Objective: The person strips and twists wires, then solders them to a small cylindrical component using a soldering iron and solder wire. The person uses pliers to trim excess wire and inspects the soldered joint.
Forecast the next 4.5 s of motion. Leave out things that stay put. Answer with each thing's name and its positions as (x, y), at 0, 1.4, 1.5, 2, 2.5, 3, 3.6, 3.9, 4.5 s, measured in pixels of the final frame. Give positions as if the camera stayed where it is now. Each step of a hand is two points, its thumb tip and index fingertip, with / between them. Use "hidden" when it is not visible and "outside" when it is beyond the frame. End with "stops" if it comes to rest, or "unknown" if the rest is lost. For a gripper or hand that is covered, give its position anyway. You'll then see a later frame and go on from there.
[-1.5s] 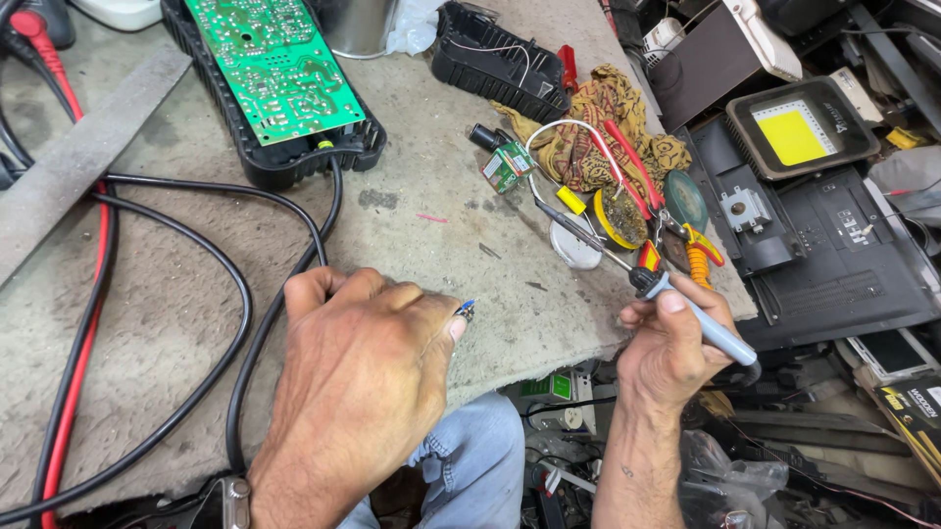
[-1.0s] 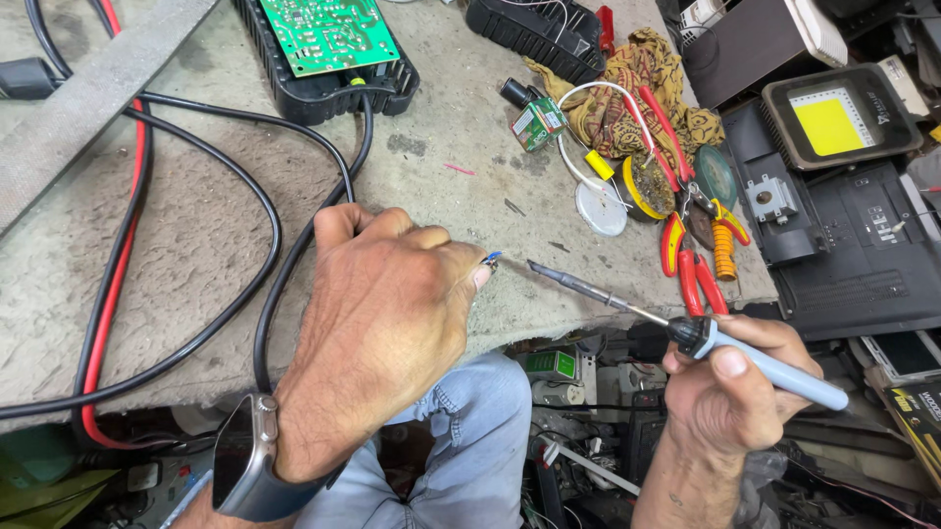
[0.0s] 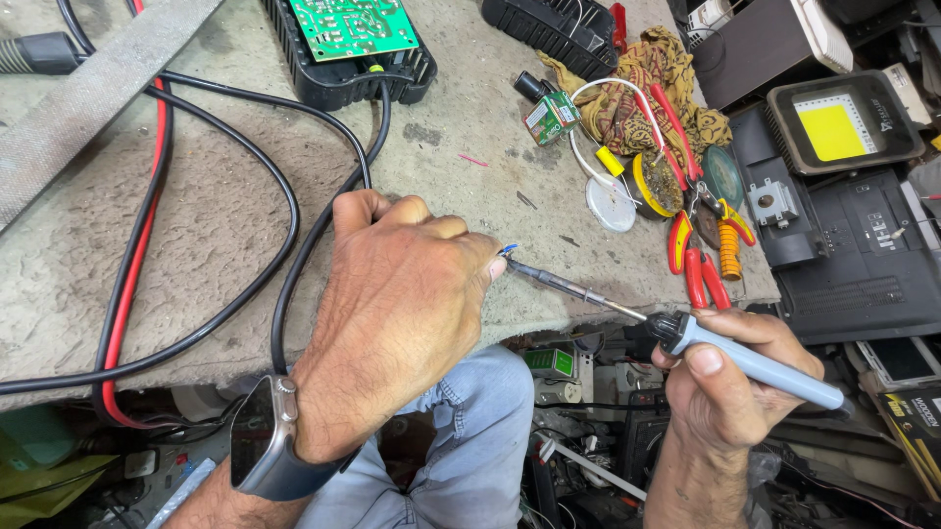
soldering iron with grey-blue handle: (672, 331) (690, 381) (712, 394) (729, 281) (691, 233) (683, 232) (670, 224) stops
right hand: (710, 349)/(706, 323) (719, 403)/(743, 381) (747, 422)/(768, 400) (770, 301)/(752, 284) (727, 248)/(725, 234) (715, 246)/(709, 236) (703, 237)/(702, 224) stops

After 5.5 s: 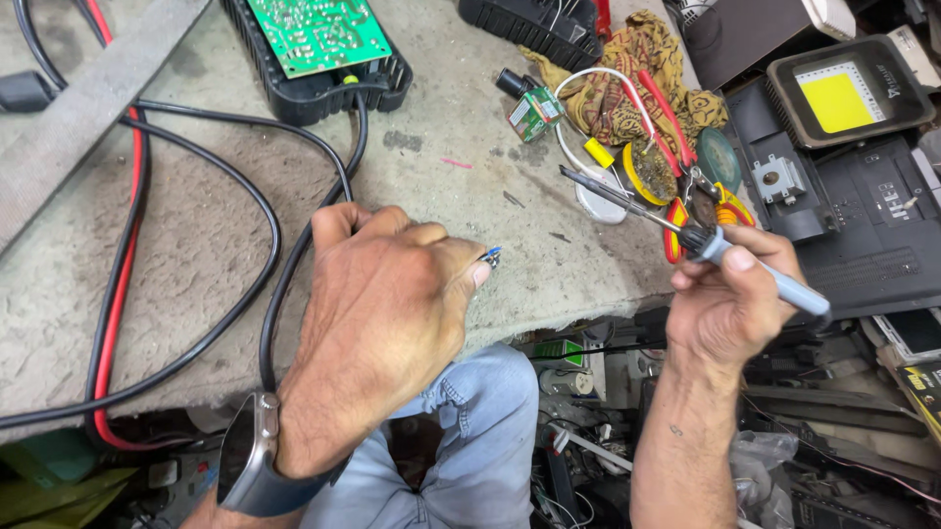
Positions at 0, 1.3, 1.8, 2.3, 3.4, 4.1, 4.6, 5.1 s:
soldering iron with grey-blue handle: (703, 242) (671, 327) (756, 363) (811, 401) (826, 419) (799, 428) (780, 421) (701, 314)
small cylindrical connector on black cable: (493, 259) (491, 257) (492, 258) (488, 268) (484, 264) (484, 272) (449, 264) (486, 260)
left hand: (477, 279)/(482, 267) (481, 278)/(482, 264) (472, 281)/(483, 270) (476, 282)/(477, 268) (471, 277)/(462, 275) (469, 285)/(470, 271) (435, 274)/(434, 257) (470, 274)/(468, 269)
right hand: (741, 252)/(730, 238) (713, 353)/(712, 314) (804, 392)/(826, 357) (851, 429)/(827, 422) (863, 449)/(819, 453) (836, 449)/(798, 463) (822, 439)/(804, 439) (729, 321)/(700, 325)

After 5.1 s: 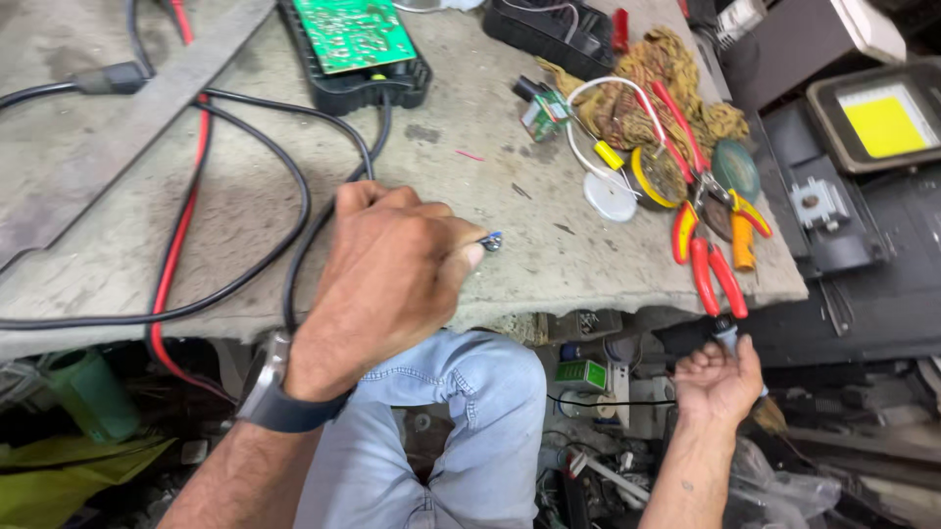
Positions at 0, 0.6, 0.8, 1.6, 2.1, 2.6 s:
small cylindrical connector on black cable: (491, 242) (501, 245) (506, 246) (507, 261) (512, 263) (501, 268)
left hand: (475, 254)/(475, 251) (479, 262)/(485, 249) (482, 260)/(490, 243) (483, 270)/(484, 261) (486, 279)/(490, 259) (489, 276)/(475, 266)
right hand: (755, 339)/(723, 342) (611, 305)/(634, 292) (511, 284)/(550, 223) (491, 282)/(504, 253) (499, 282)/(508, 253) (495, 291)/(501, 261)

